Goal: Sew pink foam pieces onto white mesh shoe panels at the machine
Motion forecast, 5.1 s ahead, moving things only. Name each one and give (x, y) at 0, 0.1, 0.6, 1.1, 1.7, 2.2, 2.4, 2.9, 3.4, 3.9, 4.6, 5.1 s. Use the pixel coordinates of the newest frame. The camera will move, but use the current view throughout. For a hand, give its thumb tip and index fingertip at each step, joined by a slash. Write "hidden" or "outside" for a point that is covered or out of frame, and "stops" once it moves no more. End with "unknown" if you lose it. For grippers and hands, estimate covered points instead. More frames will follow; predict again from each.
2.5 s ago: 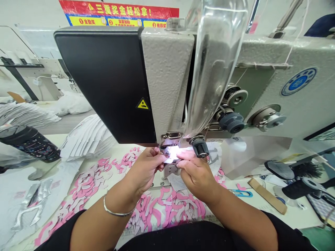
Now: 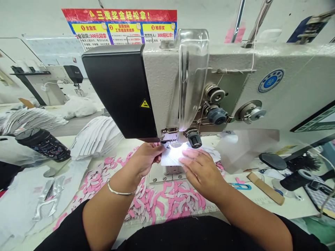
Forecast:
white mesh shoe panel: (179, 155) (181, 152) (191, 155) (191, 155) (191, 155) (182, 155) (181, 155) (180, 155) (180, 155) (178, 156) stops
curved pink foam piece: hidden hidden hidden hidden (161, 168) (168, 155) (170, 157) (170, 158) (170, 157) (172, 159) (172, 157) (174, 155)
left hand: (169, 145)/(164, 150) (168, 143)/(163, 148) (166, 186)/(168, 184) (168, 181)/(168, 182) (163, 165)/(161, 167) (169, 152)/(165, 155) (170, 153)/(165, 155) (170, 155)/(165, 156) (170, 152)/(166, 155) (172, 156)/(166, 154) (172, 151)/(167, 150) (172, 152)/(169, 153)
right hand: (186, 166)/(179, 160) (188, 166)/(180, 160) (181, 183)/(178, 183) (178, 182)/(176, 183) (178, 184)/(179, 185) (179, 167)/(176, 159) (179, 167)/(177, 160) (183, 167)/(173, 161) (182, 166)/(173, 161) (187, 164)/(177, 164) (186, 163)/(176, 161) (188, 160)/(179, 161)

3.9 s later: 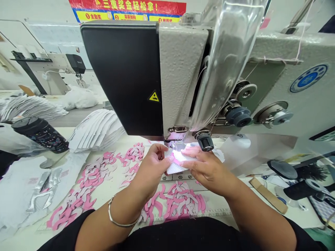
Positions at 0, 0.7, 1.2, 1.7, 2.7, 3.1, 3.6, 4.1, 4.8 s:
curved pink foam piece: (174, 160) (175, 157) (177, 155) (176, 153) (177, 151) (176, 151) (175, 151) (173, 152) hidden
left hand: (175, 157)/(168, 154) (175, 152)/(170, 150) (176, 152)/(172, 153) (175, 150)/(173, 151) (176, 166)/(181, 157) (174, 164)/(180, 157) (170, 163)/(178, 155) (169, 161)/(177, 156) (167, 159)/(175, 153)
right hand: (191, 166)/(180, 165) (190, 165)/(179, 162) (192, 162)/(182, 163) (191, 159)/(180, 160) (190, 163)/(178, 158) (187, 163)/(182, 150) (185, 168)/(182, 154) stops

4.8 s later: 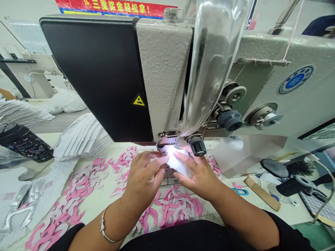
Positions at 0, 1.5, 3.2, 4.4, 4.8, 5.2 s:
white mesh shoe panel: (180, 162) (176, 156) (181, 177) (188, 167) (179, 172) (179, 172)
curved pink foam piece: hidden hidden (152, 148) (156, 155) (147, 160) (147, 160)
curved pink foam piece: hidden hidden (160, 211) (166, 190) (158, 198) (158, 196)
left hand: (160, 164)/(169, 158) (161, 162)/(163, 157) (151, 155)/(146, 157) (106, 175)/(103, 174) (144, 197)/(146, 199) (168, 208)/(167, 203)
right hand: (177, 174)/(175, 155) (184, 167)/(174, 148) (198, 201)/(185, 184) (205, 169)/(203, 164) (186, 207)/(186, 202) (174, 203)/(186, 215)

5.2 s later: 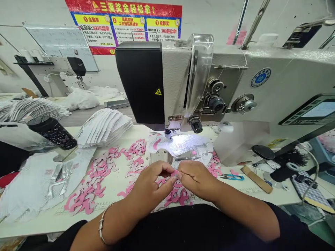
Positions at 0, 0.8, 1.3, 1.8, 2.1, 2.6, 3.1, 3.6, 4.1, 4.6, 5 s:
white mesh shoe panel: (183, 151) (178, 148) (178, 148) (176, 150) (176, 148) (177, 146) (178, 147) (178, 145) (177, 146) (176, 146) (178, 150)
curved pink foam piece: (157, 144) hidden hidden hidden (162, 154) (165, 154) (166, 156) (165, 153) (162, 151) hidden hidden
curved pink foam piece: (165, 170) (164, 167) (164, 165) (177, 172) (181, 170) (183, 168) (186, 168) (184, 168) (180, 167) (175, 164) hidden
curved pink foam piece: (176, 174) (172, 148) (172, 148) (174, 146) (175, 142) (175, 140) (175, 141) (175, 139) (174, 139) hidden hidden
left hand: (173, 176)/(173, 173) (169, 144)/(166, 145) (170, 143)/(166, 144) (173, 145)/(168, 139) (174, 141)/(175, 140) (174, 140)/(174, 138) (175, 141)/(174, 139) (174, 140)/(173, 139) (171, 140)/(169, 140) (162, 140)/(159, 136) (170, 149)/(174, 143)
right hand: (178, 173)/(187, 181) (181, 155)/(177, 150) (181, 155)/(173, 150) (186, 152)/(177, 152) (185, 147)/(179, 147) (185, 145)/(180, 145) (187, 143)/(181, 144) (187, 143)/(180, 144) (187, 144)/(179, 143) (185, 145)/(177, 143) (182, 150)/(174, 144)

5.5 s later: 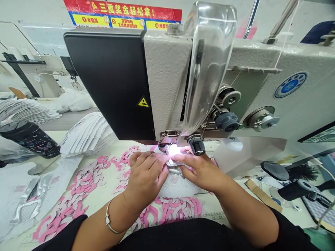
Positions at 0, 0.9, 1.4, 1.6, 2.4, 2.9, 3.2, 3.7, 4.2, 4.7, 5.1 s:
white mesh shoe panel: (177, 173) (175, 177) (179, 174) (178, 173) (173, 175) (170, 174) (170, 174) (170, 173) (168, 160) (172, 157) (172, 157)
left hand: (165, 164)/(170, 158) (163, 164)/(169, 158) (165, 166)/(172, 159) (164, 165)/(171, 158) (162, 163)/(169, 158) (160, 161)/(164, 156) (160, 161)/(164, 155) (157, 165)/(155, 164) (168, 152)/(165, 154) (122, 155)/(121, 153) (127, 155)/(126, 150)
right hand: (183, 165)/(172, 157) (186, 166)/(171, 157) (191, 162)/(173, 157) (190, 163)/(172, 158) (185, 168)/(171, 156) (177, 165)/(172, 156) (177, 164)/(173, 155) (178, 161)/(173, 152) (182, 167)/(175, 156) (200, 166)/(195, 163) (195, 169)/(190, 168)

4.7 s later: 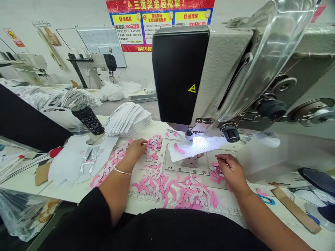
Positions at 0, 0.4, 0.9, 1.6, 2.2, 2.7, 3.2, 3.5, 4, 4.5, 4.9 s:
white mesh shoe panel: (196, 146) (196, 146) (196, 146) (192, 149) (195, 151) (192, 153) stops
curved pink foam piece: (179, 149) (179, 149) (179, 149) hidden hidden hidden (180, 161) (181, 162) (182, 160) stops
curved pink foam piece: hidden hidden (189, 177) (189, 145) (193, 150) (192, 149) (193, 150) (193, 151) (194, 148) stops
left hand: (149, 139)/(148, 137) (154, 139)/(153, 135) (186, 180)/(179, 177) (189, 141)/(188, 144) (193, 146)/(186, 151) (192, 146)/(186, 149) (195, 146)/(188, 148) (196, 146)/(186, 150) (194, 144)/(189, 146) (194, 145)/(193, 143) (193, 144)/(189, 145)
right hand: (220, 160)/(216, 157) (214, 162)/(209, 161) (197, 181)/(195, 180) (202, 153)/(198, 148) (203, 158)/(198, 154) (204, 158)/(196, 150) (204, 159)/(196, 152) (205, 159)/(197, 153) (207, 154)/(197, 150) (209, 149)/(200, 153) (209, 150)/(197, 151)

